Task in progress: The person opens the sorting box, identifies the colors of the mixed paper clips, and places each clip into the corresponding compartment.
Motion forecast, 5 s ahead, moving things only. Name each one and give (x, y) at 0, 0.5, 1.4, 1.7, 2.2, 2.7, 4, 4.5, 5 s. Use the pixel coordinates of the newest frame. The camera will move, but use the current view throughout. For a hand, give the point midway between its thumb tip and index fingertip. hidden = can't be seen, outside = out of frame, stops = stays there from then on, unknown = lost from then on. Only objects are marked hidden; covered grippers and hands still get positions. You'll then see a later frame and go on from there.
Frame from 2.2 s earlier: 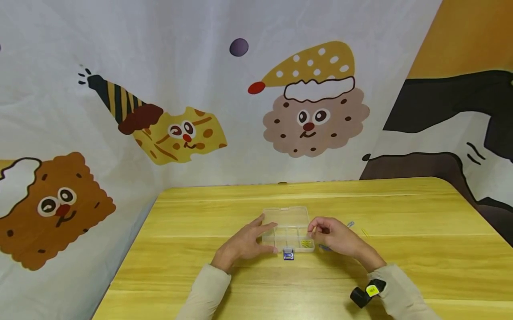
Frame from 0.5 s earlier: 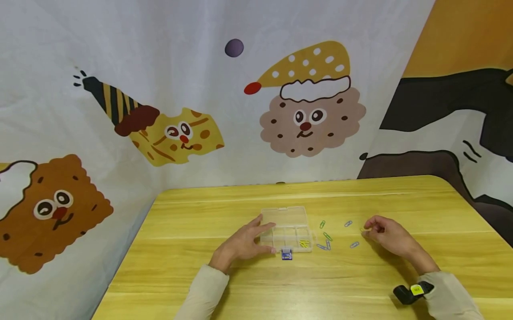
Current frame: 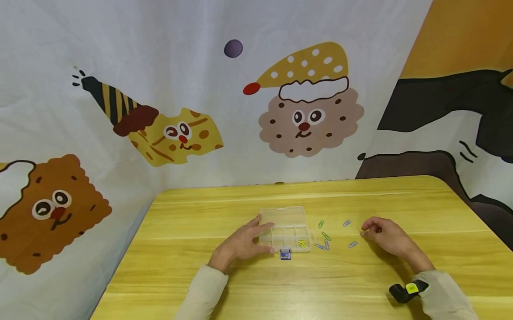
yellow paper clip: (361, 232) (360, 232) (359, 231) (353, 227) (336, 224) (321, 226) (303, 243) hidden hidden
right hand: (365, 232) (364, 232) (364, 229) (356, 226) (339, 223) (323, 227) (306, 237) (318, 232) (341, 224)

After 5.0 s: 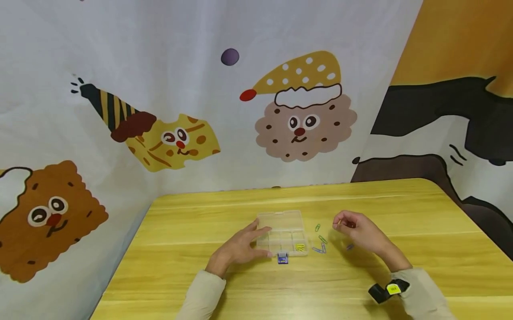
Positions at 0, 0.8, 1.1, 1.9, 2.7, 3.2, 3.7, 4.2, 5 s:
blue paper clip: (343, 227) (343, 227) (343, 227) (342, 230) (341, 228) (333, 225) (320, 225) (308, 228) (301, 229)
right hand: (337, 227) (345, 226) (345, 228) (348, 231) (346, 228) (338, 225) (323, 226) (312, 229) (304, 230)

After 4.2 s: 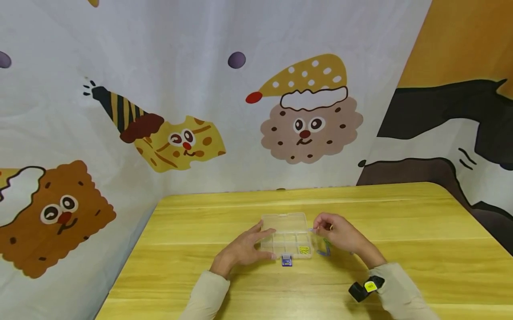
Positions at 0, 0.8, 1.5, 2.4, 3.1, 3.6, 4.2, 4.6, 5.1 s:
blue paper clip: (313, 230) (305, 231) (303, 239) stops
right hand: (316, 231) (309, 232) (318, 232) (351, 242) (356, 250) stops

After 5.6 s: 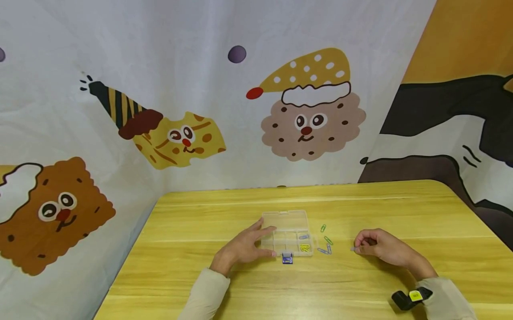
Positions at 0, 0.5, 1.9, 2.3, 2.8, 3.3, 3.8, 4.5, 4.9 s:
blue paper clip: (354, 249) (348, 243) (314, 231) (309, 229) (305, 236) hidden hidden hidden hidden
right hand: (358, 251) (352, 244) (316, 232) (311, 231) (309, 230) (311, 232) (328, 242) (327, 254) (327, 255)

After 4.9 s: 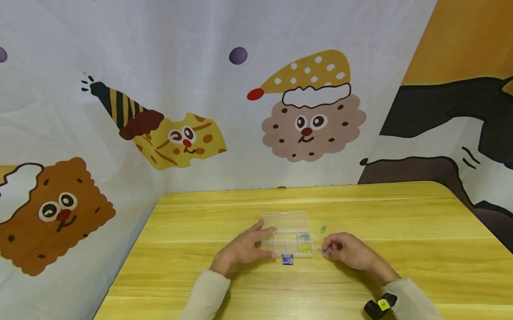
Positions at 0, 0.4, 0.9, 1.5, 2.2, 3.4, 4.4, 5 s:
blue paper clip: (322, 252) (322, 254) (322, 256) (323, 257) (324, 242) (306, 229) (305, 237) hidden
right hand: (327, 256) (327, 256) (326, 258) (325, 261) (327, 243) (310, 230) (310, 231) (332, 244)

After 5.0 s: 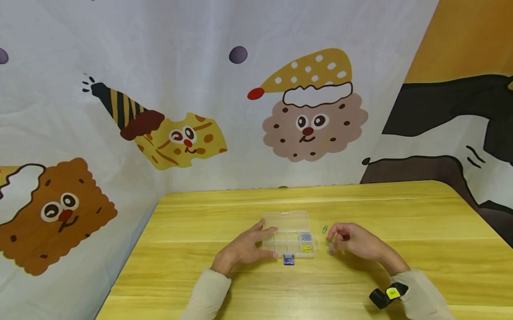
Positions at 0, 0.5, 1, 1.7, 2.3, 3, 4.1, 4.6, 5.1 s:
blue paper clip: (331, 251) (331, 251) (331, 250) (331, 252) (331, 254) (330, 254) (330, 240) (326, 231) (317, 227)
right hand: (333, 244) (333, 249) (332, 251) (335, 253) (336, 255) (335, 256) (336, 244) (331, 235) (321, 229)

